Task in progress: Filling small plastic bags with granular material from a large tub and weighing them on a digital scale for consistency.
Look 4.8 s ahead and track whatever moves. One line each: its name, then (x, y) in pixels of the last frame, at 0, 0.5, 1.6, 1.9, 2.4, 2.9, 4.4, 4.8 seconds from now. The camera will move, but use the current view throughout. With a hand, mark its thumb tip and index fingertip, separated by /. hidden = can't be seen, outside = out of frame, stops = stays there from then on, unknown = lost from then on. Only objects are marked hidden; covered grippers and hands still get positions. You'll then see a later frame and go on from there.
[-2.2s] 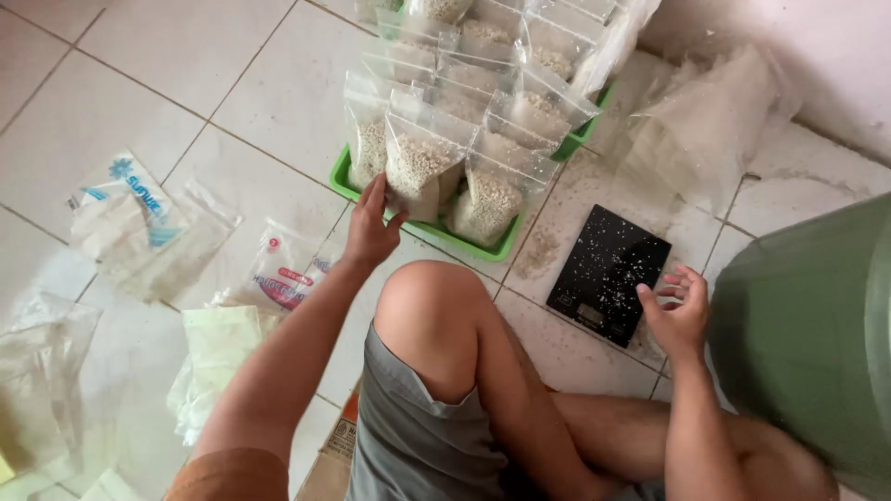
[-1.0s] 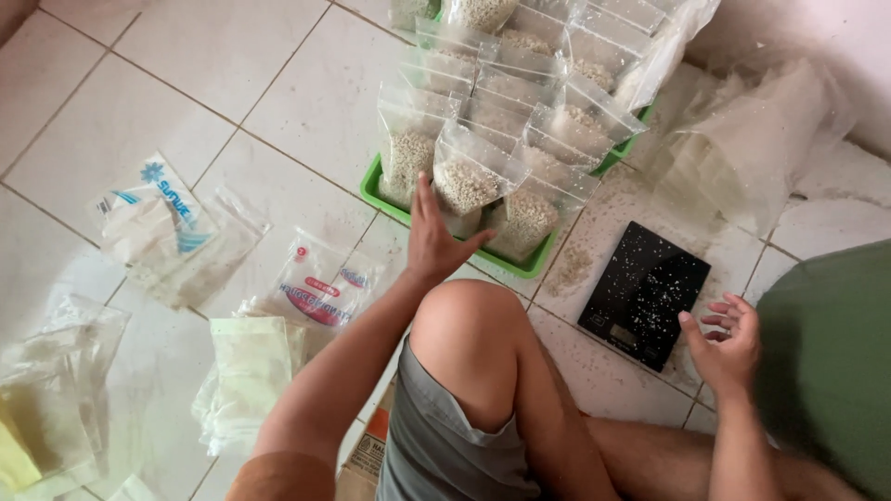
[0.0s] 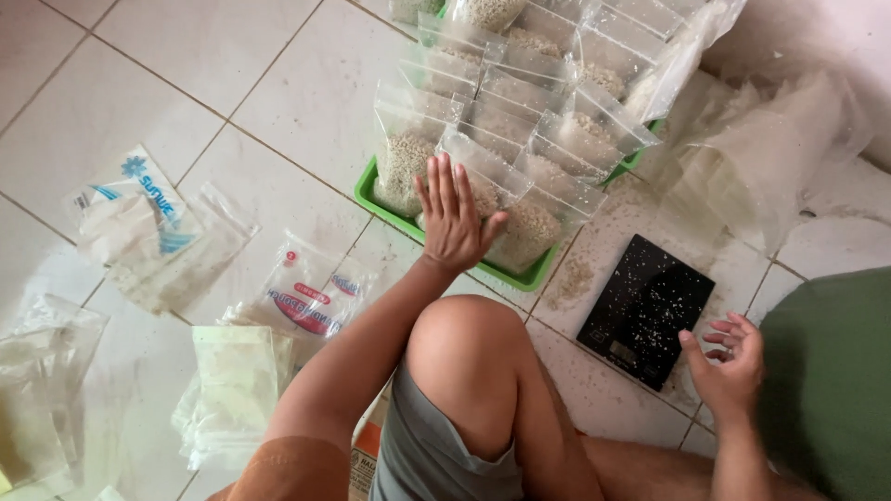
filled zip bag of grains: (477, 181) (475, 163) (471, 185) stops
clear plastic zip bag: hidden hidden hidden hidden (739, 188) (722, 235) (677, 313) (675, 316)
clear plastic zip bag: hidden hidden hidden hidden (745, 188) (735, 239) (709, 306) (707, 304)
left hand: (506, 215)/(459, 167) (508, 209)/(483, 158) (673, 233)/(684, 219) (716, 211)/(705, 185) (718, 208)/(713, 209) (685, 234)/(670, 220) (670, 325)/(668, 269) (643, 312)/(632, 274)
right hand: (689, 338)/(731, 314) (683, 338)/(726, 313) (683, 326)/(727, 311) (680, 317)/(720, 298) (688, 311)/(721, 294) (698, 319)/(741, 305) (696, 344)/(713, 333) (694, 347)/(714, 336)

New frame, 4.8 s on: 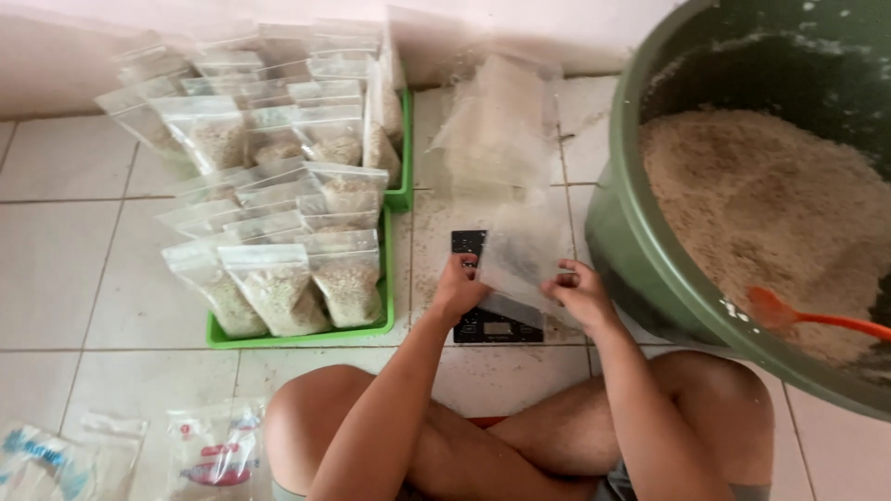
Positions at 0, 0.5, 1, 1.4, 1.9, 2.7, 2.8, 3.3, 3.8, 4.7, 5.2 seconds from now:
clear plastic zip bag: (518, 271) (530, 287) (500, 322) (489, 318) (493, 301) (519, 303) (515, 295) (513, 306) (495, 323) (513, 332) (496, 328)
clear plastic zip bag: (522, 250) (455, 245) (473, 215) (478, 203) (475, 167) hidden hidden hidden hidden hidden hidden
left hand: (492, 286)/(472, 261) (429, 252)/(425, 222) (451, 223)/(444, 187) (459, 254)/(458, 247) (457, 247)/(474, 204) (491, 298)/(479, 311) (507, 311)/(459, 263) (534, 339)/(478, 280) (528, 334)/(480, 292) (532, 340)/(520, 305) (532, 356)/(474, 284)
right hand: (541, 287)/(556, 266) (559, 296)/(552, 291) (535, 320)/(526, 314) (525, 315)/(512, 314) (527, 294)/(522, 274) (548, 316)/(565, 281) (541, 319)/(564, 279) (536, 333)/(544, 292) (532, 365)/(520, 326) (530, 347)/(539, 315) (549, 323)/(556, 291)

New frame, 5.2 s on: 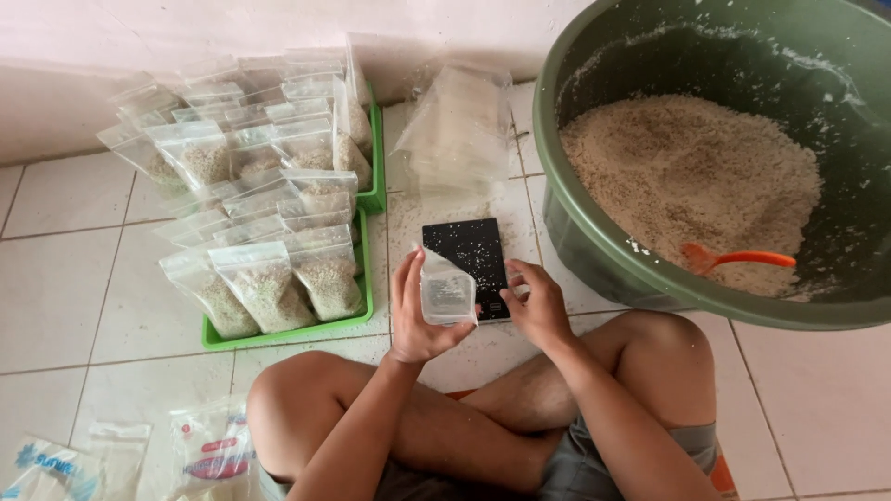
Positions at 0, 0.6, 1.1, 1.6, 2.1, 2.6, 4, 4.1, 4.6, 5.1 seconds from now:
clear plastic zip bag: (445, 291) (513, 205) (643, 167) (638, 157) (637, 155) (634, 155) (626, 151) stops
orange plastic spoon: (710, 259) (710, 259) (678, 278) (692, 200) (647, 232) (727, 169) (726, 128) (667, 174) (656, 209) (733, 104)
left hand: (481, 315)/(422, 253) (572, 254)/(488, 148) (652, 222)/(634, 119) (652, 207)/(618, 110) (652, 205)/(614, 110) (642, 211)/(607, 115) (639, 198)/(597, 113) (638, 199)/(596, 116) (640, 199)/(597, 114) (641, 202)/(586, 97)
right hand: (504, 290)/(507, 262) (726, 209)/(741, 191) (676, 264)/(695, 278) (714, 225)/(716, 244) (671, 231)/(688, 252) (792, 199)/(756, 210) (771, 154)/(770, 187) (707, 192)/(705, 200) (675, 207)/(705, 226) (801, 144)/(777, 146)

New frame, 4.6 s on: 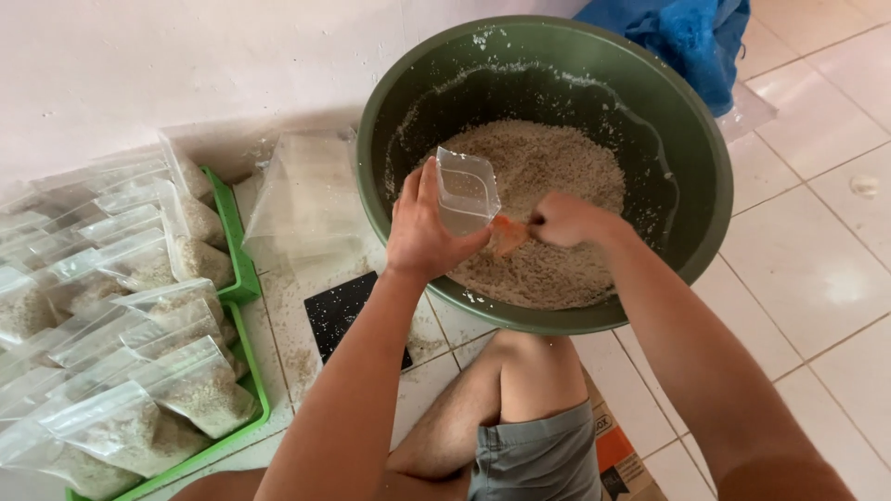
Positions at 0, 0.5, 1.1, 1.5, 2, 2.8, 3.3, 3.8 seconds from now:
orange plastic spoon: (511, 232) (524, 146) (486, 171) (513, 203) (505, 224) (493, 173) (531, 122) (516, 244)
left hand: (490, 232)/(431, 162) (492, 235)/(414, 151) stops
right hand: (527, 226)/(555, 238) (583, 172)/(570, 174) (537, 199)/(536, 202) (542, 209)/(548, 212) (519, 217)/(540, 234) (534, 201)/(537, 196) (583, 156)/(587, 152) (530, 256)/(544, 254)

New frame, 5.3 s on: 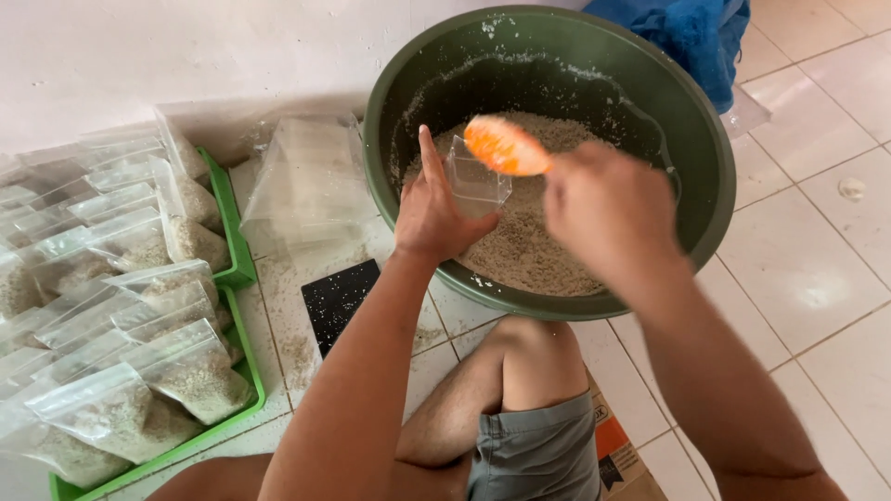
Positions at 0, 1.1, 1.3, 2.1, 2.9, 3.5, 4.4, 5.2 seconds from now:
orange plastic spoon: (511, 147) (527, 176) (518, 213) (553, 139) (518, 136) (529, 133) (543, 129) (503, 156)
right hand: (558, 179)/(563, 188) (556, 190)/(562, 187) (534, 214)/(546, 219) (604, 169)/(597, 168) (573, 164)/(577, 172) (524, 188)/(533, 197) (597, 155)/(589, 158) (558, 195)/(556, 185)

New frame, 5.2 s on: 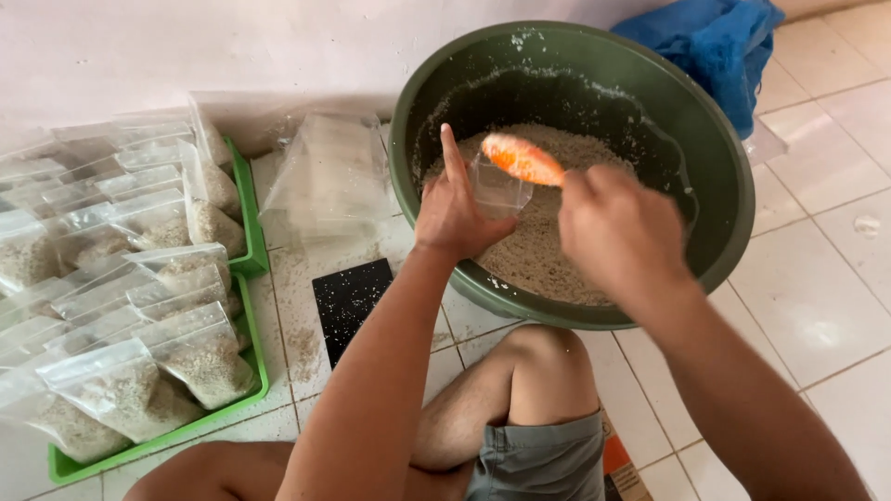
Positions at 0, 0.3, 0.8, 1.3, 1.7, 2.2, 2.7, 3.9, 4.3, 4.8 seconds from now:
orange plastic spoon: (526, 160) (595, 162) (599, 255) (597, 241) (589, 162) (534, 158) (571, 116) (571, 148) (526, 152) (565, 126)
right hand: (577, 202)/(576, 192) (632, 186)/(644, 197) (602, 246)/(621, 255) (619, 235)/(653, 249) (644, 193)/(632, 175) (575, 192)/(569, 183) (615, 153)/(617, 150) (615, 185)/(611, 177) (571, 191)/(569, 183) (600, 163)/(606, 157)

